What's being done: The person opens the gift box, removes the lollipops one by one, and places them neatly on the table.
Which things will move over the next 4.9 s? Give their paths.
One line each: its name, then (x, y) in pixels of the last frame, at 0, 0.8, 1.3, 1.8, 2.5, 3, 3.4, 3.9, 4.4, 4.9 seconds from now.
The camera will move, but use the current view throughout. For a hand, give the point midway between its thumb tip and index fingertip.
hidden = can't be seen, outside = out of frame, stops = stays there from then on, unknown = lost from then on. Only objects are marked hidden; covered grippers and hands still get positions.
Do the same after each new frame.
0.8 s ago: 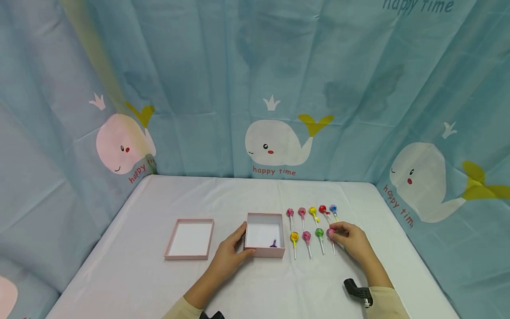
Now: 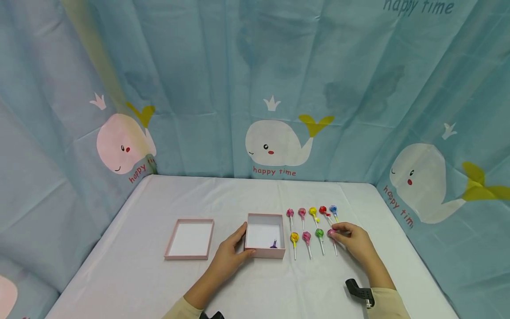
purple lollipop: (273, 245) (273, 245) (273, 245) (273, 245) (273, 245) (273, 245) (271, 244) (268, 243) (265, 241) (265, 240)
right hand: (328, 232) (320, 214) (290, 213) (270, 222) (262, 239) (265, 248) (265, 251) (258, 248) (253, 239) (257, 243)

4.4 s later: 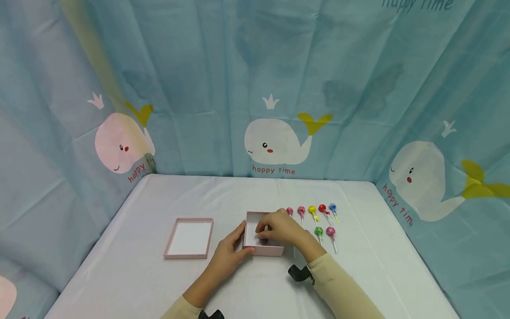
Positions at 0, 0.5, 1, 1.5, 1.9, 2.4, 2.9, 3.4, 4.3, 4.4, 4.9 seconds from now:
purple lollipop: (264, 240) (264, 239) (258, 234) (261, 225) (272, 218) (283, 220) (303, 220) (330, 220) (345, 227) (345, 228) (343, 233)
right hand: (252, 238) (256, 242) (250, 237) (252, 227) (263, 218) (275, 219) (296, 218) (326, 217) (341, 222) (341, 223) (338, 230)

